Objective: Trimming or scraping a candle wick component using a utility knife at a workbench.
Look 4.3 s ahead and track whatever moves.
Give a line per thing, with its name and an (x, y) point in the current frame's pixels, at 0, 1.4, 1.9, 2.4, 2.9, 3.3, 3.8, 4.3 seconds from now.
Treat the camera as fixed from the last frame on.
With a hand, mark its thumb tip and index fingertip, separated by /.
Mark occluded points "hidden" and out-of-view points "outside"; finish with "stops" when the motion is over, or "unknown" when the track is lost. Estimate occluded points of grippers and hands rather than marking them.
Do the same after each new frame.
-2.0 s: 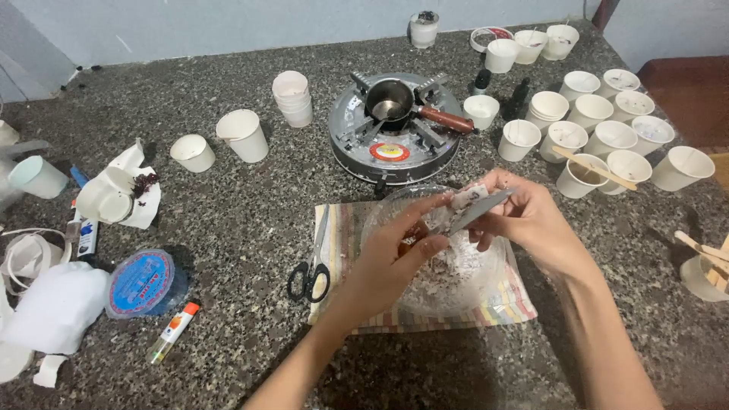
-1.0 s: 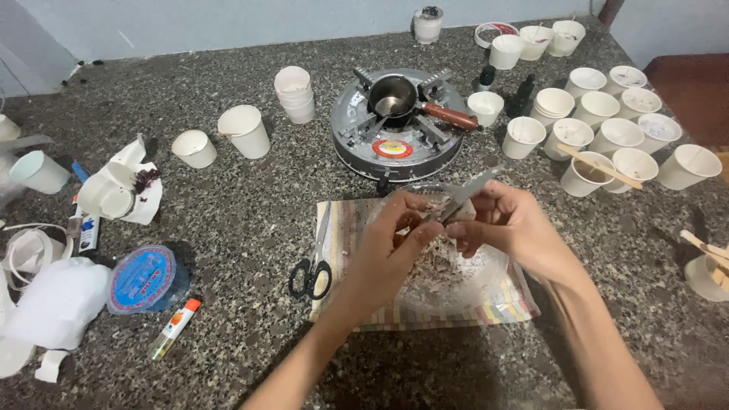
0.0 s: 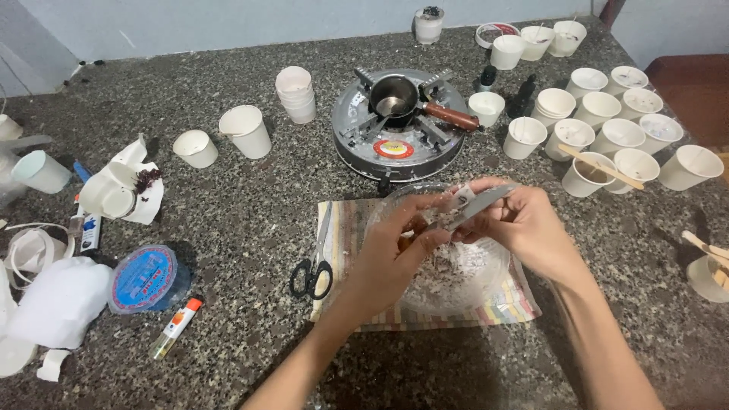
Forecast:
yellow-handled knife: (444, 225) (440, 219) (440, 216) (440, 212) (436, 223) (427, 233) (419, 238) (420, 236)
left hand: (445, 233)/(449, 200) (440, 228)/(444, 213) (441, 222)/(446, 202) (436, 223)/(438, 214) (429, 222)/(424, 207) (425, 251)/(429, 221) (427, 249)/(438, 214) (438, 247)/(421, 196)
right hand: (462, 222)/(456, 198) (451, 232)/(470, 225) (457, 222)/(479, 219) (446, 225)/(468, 225) (475, 207)/(464, 191) (469, 209)/(461, 207) (475, 200)/(453, 214) (477, 204)/(455, 207)

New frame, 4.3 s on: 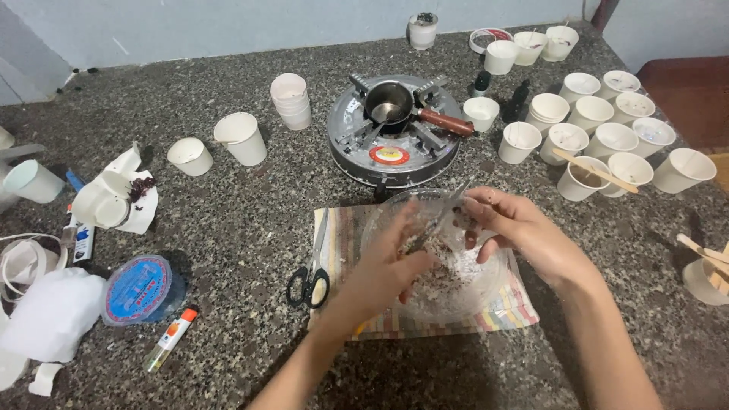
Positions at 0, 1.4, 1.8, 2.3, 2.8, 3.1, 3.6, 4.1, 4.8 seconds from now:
yellow-handled knife: (417, 244) (434, 232) (434, 232) (434, 229) (435, 227) (438, 231) (436, 225) (433, 221) (439, 230)
left hand: (435, 255)/(417, 203) (434, 242)/(436, 198) (432, 244)/(438, 198) (437, 238)/(442, 198) (432, 240)/(439, 202) (436, 243)/(443, 201) (433, 237)/(441, 201) (432, 233)/(441, 202) (439, 246)/(444, 200)
right hand: (473, 211)/(452, 213) (457, 230)/(442, 207) (463, 226)/(452, 205) (461, 218)/(452, 201) (461, 219)/(455, 202) (463, 217)/(456, 195) (458, 219)/(453, 202) (457, 221)/(452, 203) (460, 217)/(454, 192)

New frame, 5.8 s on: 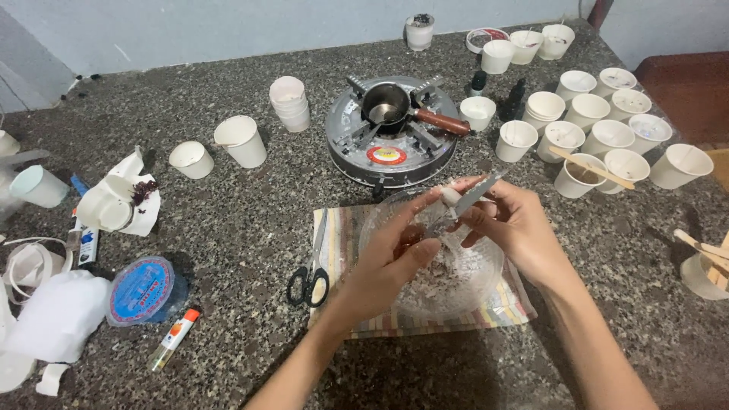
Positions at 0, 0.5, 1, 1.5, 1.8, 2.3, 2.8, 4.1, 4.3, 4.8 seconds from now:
right hand: (459, 210)/(450, 184) (456, 216)/(451, 189) (449, 220)/(451, 205) (452, 209)/(446, 191) (456, 211)/(448, 189) (454, 216)/(448, 194) (447, 217)/(441, 202) (461, 213)/(445, 193) (461, 211)/(453, 190) (448, 215)/(449, 207)

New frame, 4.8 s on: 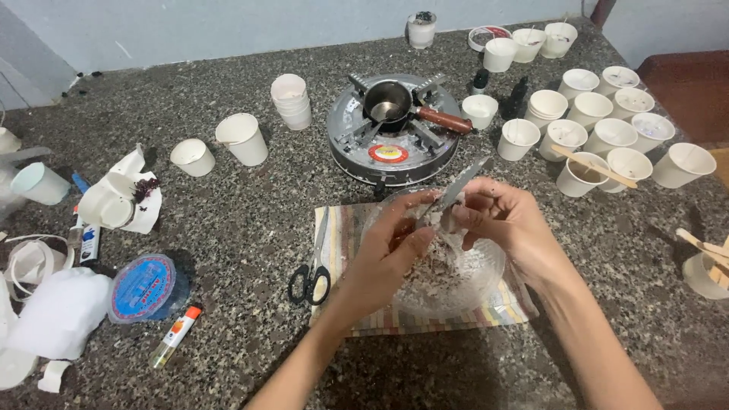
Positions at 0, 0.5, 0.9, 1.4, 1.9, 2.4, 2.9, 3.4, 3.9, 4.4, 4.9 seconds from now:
yellow-handled knife: (428, 215) (436, 223) (430, 217) (438, 223) (435, 219) (437, 221) (438, 222) (433, 217) (439, 223) (432, 216) (445, 228)
white wax candle piece: (452, 215) (454, 212) (454, 216) (456, 213) (455, 214) (456, 212) (456, 210) (453, 214) (456, 209) (453, 214) (463, 196)
left hand: (427, 227)/(437, 198) (434, 235)/(439, 196) (429, 229)/(437, 202) (436, 236)/(441, 198) (433, 234)/(437, 202) (432, 233)/(439, 197) (432, 235)/(437, 196) (431, 231)/(438, 202) (435, 237)/(439, 198) (429, 229)/(437, 202) (444, 245)/(447, 199)
right hand: (449, 213)/(451, 206) (460, 209)/(453, 197) (450, 214)/(450, 211) (457, 211)/(456, 200) (450, 213)/(456, 211) (457, 208)/(456, 197) (459, 210)/(457, 190) (450, 214)/(453, 207) (460, 208)/(458, 188) (449, 214)/(452, 207) (476, 199)/(464, 181)

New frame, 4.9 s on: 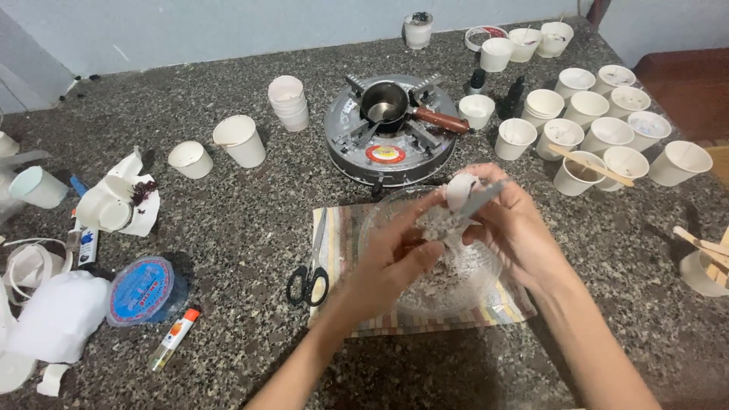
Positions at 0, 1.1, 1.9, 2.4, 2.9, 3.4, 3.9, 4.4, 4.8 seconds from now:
left hand: (441, 245)/(444, 200) (435, 235)/(441, 198) (437, 240)/(444, 197) (425, 229)/(431, 188) (437, 242)/(444, 198) (435, 239)/(441, 196) stops
right hand: (473, 199)/(462, 181) (468, 201)/(458, 188) (482, 193)/(473, 180) (469, 204)/(457, 179) (481, 198)/(479, 182) (476, 198)/(477, 187) (477, 195)/(472, 183) (479, 193)/(480, 182) (474, 204)/(469, 191)

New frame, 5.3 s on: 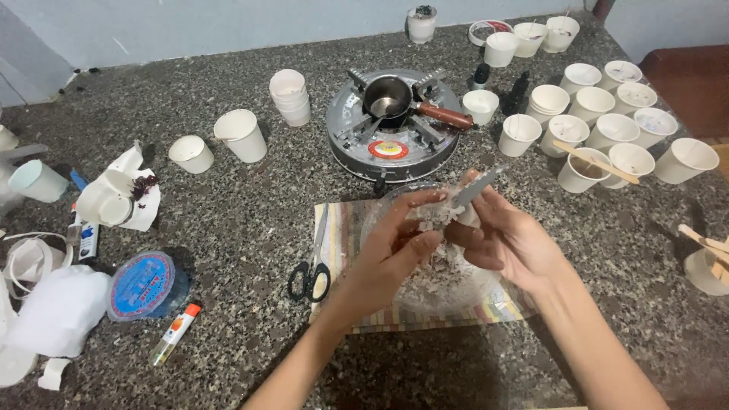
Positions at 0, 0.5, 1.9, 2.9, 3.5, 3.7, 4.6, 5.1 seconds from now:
yellow-handled knife: (437, 219) (436, 215) (437, 217) (450, 232) (439, 220) (436, 219) (453, 238) (451, 238)
left hand: (434, 233)/(442, 197) (431, 228)/(441, 208) (433, 235)/(441, 209) (448, 246)/(450, 197) (435, 233)/(444, 210) (437, 232)/(442, 210) (449, 253)/(449, 194) (448, 251)/(448, 195)
right hand: (480, 203)/(464, 179) (468, 201)/(442, 199) (468, 215)/(452, 205) (471, 196)/(457, 195) (467, 214)/(446, 207) (466, 212)/(440, 204) (473, 193)/(456, 204) (472, 191)/(459, 214)

